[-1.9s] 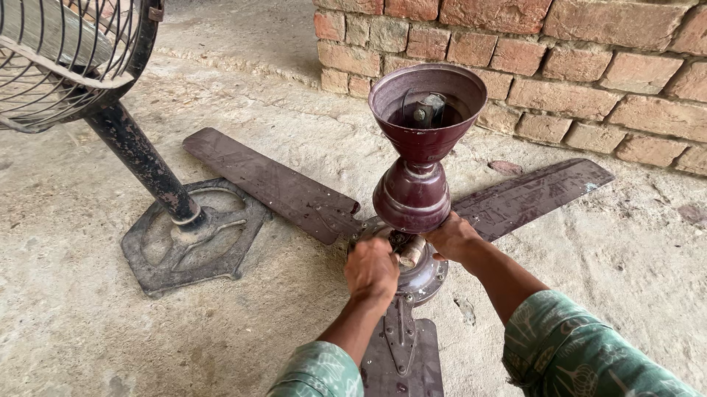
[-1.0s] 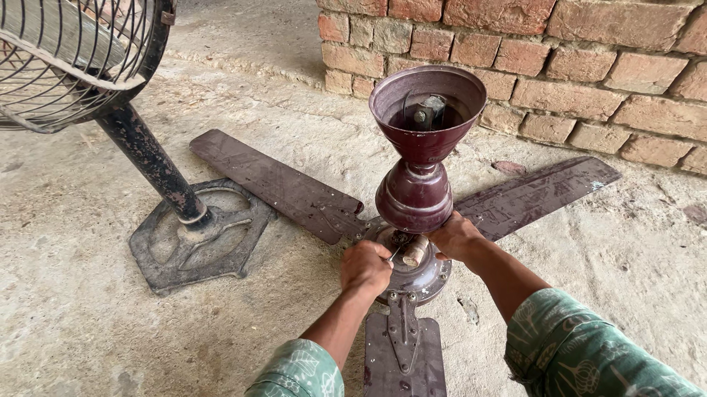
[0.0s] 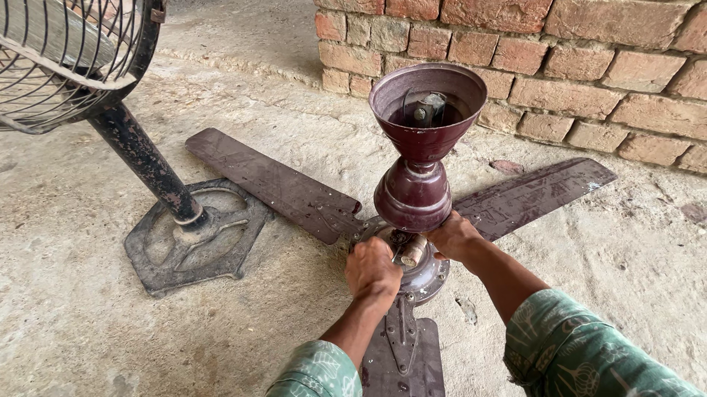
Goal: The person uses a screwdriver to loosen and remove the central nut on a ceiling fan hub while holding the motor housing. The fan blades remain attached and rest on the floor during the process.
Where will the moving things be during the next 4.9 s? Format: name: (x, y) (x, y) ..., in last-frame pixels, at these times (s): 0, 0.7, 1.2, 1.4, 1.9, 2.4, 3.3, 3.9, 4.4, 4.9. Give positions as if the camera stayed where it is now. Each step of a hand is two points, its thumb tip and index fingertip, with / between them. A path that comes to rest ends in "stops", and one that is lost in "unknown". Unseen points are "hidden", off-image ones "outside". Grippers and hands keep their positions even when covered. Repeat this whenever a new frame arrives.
small screwdriver with blue-green handle: (395, 256) (393, 255) (394, 253) (397, 254) (395, 256) (392, 256) (397, 253) (435, 310) hidden hidden
left hand: (383, 267)/(388, 267) (393, 272)/(385, 262) (391, 266)/(387, 262) (397, 264)/(390, 264) (387, 259)/(394, 264) (395, 265)/(387, 252) (391, 258)/(389, 259) (393, 270)/(392, 275) (430, 311)/(434, 310) (435, 313)/(441, 303)
right hand: (414, 228)/(422, 218) (415, 228)/(420, 219) (423, 220)/(421, 216) (423, 223)/(423, 216) (423, 221)/(422, 214) (419, 225)/(418, 219) (416, 228)/(422, 219) (416, 228)/(421, 219) (429, 220)/(425, 218) (419, 244)/(419, 226)

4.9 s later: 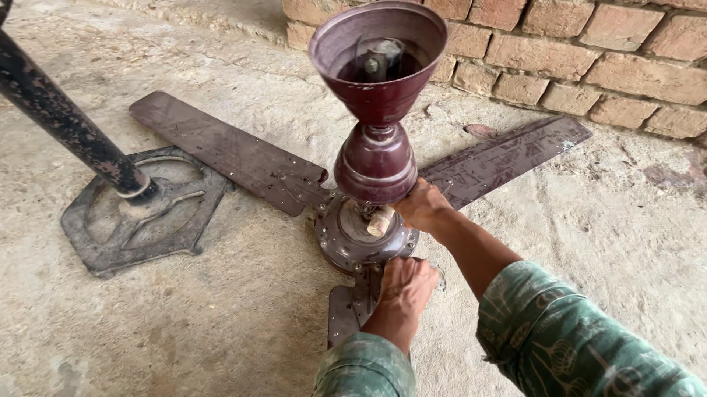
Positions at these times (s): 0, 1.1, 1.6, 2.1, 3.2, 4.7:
left hand: (411, 282)/(417, 271) (350, 239)/(353, 233) (362, 240)/(356, 232) (366, 240)/(357, 236) (352, 236)/(358, 229) (355, 228)/(355, 230)
right hand: (394, 213)/(394, 194) (387, 197)/(399, 201) (388, 195)/(397, 201) (384, 196)/(396, 194) (386, 197)/(397, 191) (390, 204)/(393, 206)

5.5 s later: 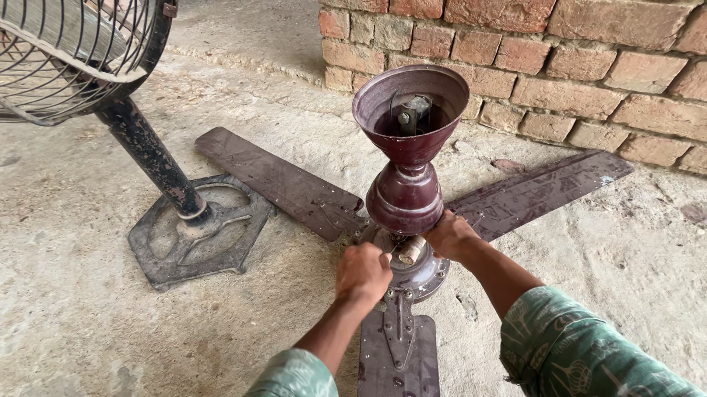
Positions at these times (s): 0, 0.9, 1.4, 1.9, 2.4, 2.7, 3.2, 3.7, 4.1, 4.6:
left hand: (383, 263)/(385, 268) (395, 254)/(401, 266) (380, 246)/(386, 258) (384, 261)/(390, 264) (377, 255)/(376, 261) (382, 256)/(383, 258) (389, 256)/(385, 251) (381, 256)/(377, 258) (377, 257)/(377, 247) (380, 252)/(386, 261)
right hand: (416, 226)/(425, 233) (417, 227)/(427, 229) (418, 223)/(425, 229) (433, 238)/(424, 229) (415, 231)/(420, 231) (418, 227)/(425, 231) (427, 236)/(419, 234) stops

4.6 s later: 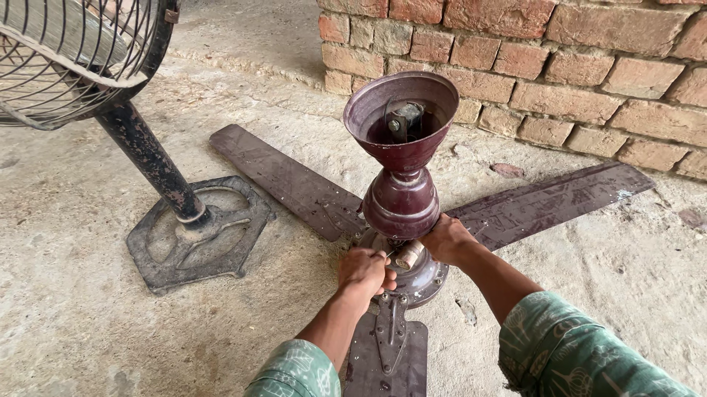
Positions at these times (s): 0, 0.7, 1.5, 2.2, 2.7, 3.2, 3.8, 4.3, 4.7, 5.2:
left hand: (380, 254)/(386, 263) (380, 258)/(384, 266) (391, 247)/(380, 254) (392, 253)/(383, 261) (393, 253)/(386, 261) (389, 249)/(379, 253) (381, 268)/(380, 256) (381, 263)/(377, 257) stops

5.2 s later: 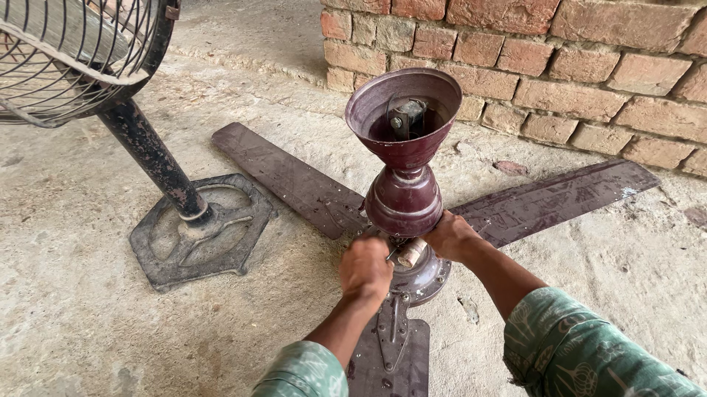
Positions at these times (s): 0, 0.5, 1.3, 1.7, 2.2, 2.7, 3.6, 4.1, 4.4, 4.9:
small screwdriver with blue-green handle: (390, 256) (393, 253) (391, 257) (390, 260) (393, 256) (390, 252) (396, 251) (398, 250) (389, 272) (389, 266)
left hand: (384, 260)/(381, 258) (396, 256)/(392, 262) (383, 247)/(389, 257) (386, 262)/(392, 269) (388, 252)/(395, 263) (386, 249)/(391, 256) (388, 256)/(388, 257) (386, 257)/(386, 259) (390, 257)/(398, 270) (389, 260)/(395, 270)
right hand: (422, 234)/(418, 231) (433, 244)/(422, 235) (421, 229)/(425, 234) (417, 230)/(425, 228) (415, 227)/(427, 226) (416, 229)/(424, 227) (426, 230)/(425, 229) (422, 231)/(425, 235) stops

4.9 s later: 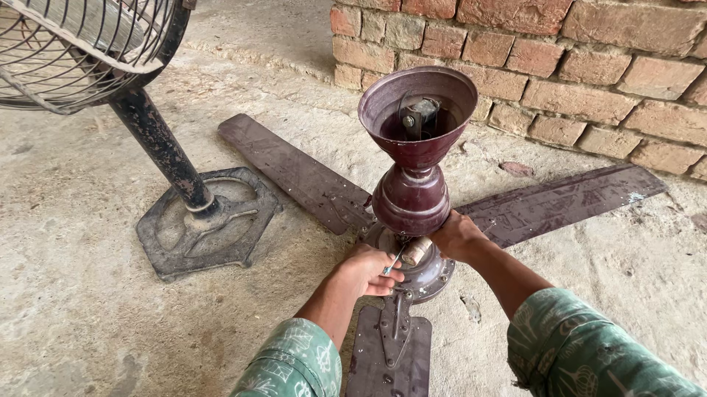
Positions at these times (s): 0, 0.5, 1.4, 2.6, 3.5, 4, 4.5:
left hand: (391, 259)/(397, 269) (384, 256)/(393, 270) (381, 243)/(378, 251) (377, 257)/(377, 257) (388, 267)/(385, 272) (384, 252)/(385, 266) (399, 263)/(403, 271)

